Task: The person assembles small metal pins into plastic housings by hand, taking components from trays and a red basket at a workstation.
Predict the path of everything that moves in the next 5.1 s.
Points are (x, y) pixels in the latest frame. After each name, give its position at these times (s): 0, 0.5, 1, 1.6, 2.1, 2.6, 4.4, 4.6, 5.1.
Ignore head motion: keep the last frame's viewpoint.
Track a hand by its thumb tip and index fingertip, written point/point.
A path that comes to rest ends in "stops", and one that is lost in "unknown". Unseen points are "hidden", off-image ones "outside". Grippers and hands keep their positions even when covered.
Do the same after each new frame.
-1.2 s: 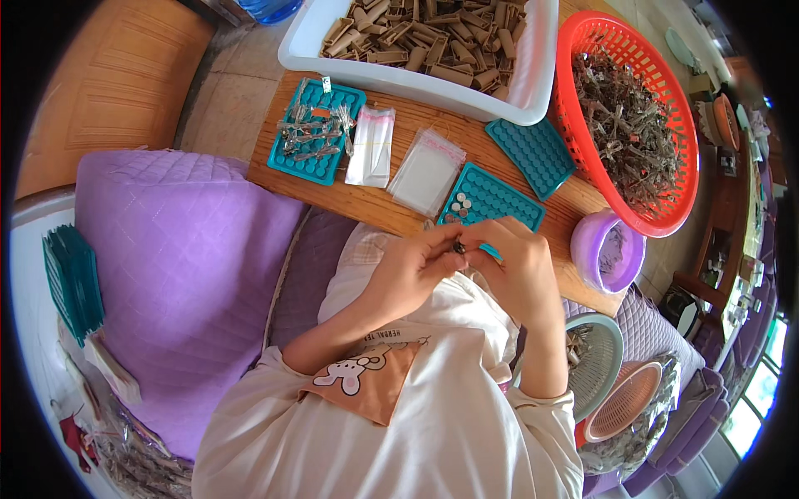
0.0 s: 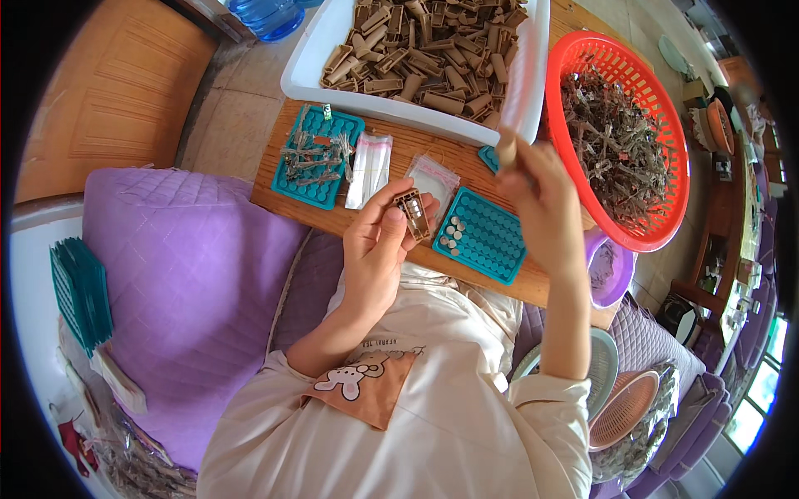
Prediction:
brown plastic housing half: (413, 215) (451, 239) (466, 251) (469, 273) (443, 244) (472, 257) (496, 298) (504, 309) hidden
brown plastic housing half: (507, 150) (470, 244) (482, 257) (480, 274) (451, 245) (479, 255) (501, 300) (509, 311) hidden
silver metal insert: (413, 212) (459, 246) (473, 254) (474, 264) (475, 273) (487, 285) (481, 330) hidden hidden
left hand: (400, 209)/(412, 182) (455, 256)/(459, 214) (473, 275)/(477, 228) (485, 301)/(496, 272) (426, 236)/(467, 229) (455, 233)/(487, 231) (499, 279)/(513, 279) (512, 293)/(522, 300) (538, 248)/(542, 232)
right hand: (507, 175)/(506, 136) (467, 262)/(478, 242) (475, 274)/(489, 256) (442, 281)/(463, 253) (605, 264)/(607, 254) (604, 263)/(605, 256) (515, 288)/(522, 286) (522, 304)/(529, 302) (603, 354)/(603, 339)

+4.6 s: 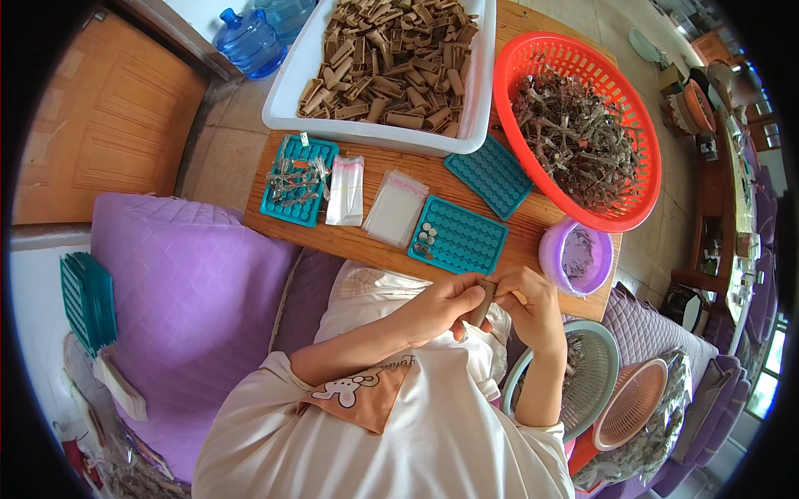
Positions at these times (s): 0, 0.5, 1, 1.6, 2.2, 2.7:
brown plastic housing half: hidden hidden hidden (429, 171) (459, 242) (412, 256)
silver metal insert: hidden hidden hidden (611, 123) (666, 180) hidden
left hand: (483, 286)/(497, 293) (496, 235)/(501, 221) (367, 86)/(358, 78) (439, 173)/(429, 126) (463, 257)/(478, 230) (403, 242)/(428, 243)
right hand: (497, 297)/(503, 293) (590, 338)/(590, 325) (599, 277)/(596, 260) (613, 136)/(617, 123) (657, 184)/(662, 164) (625, 102)/(633, 90)

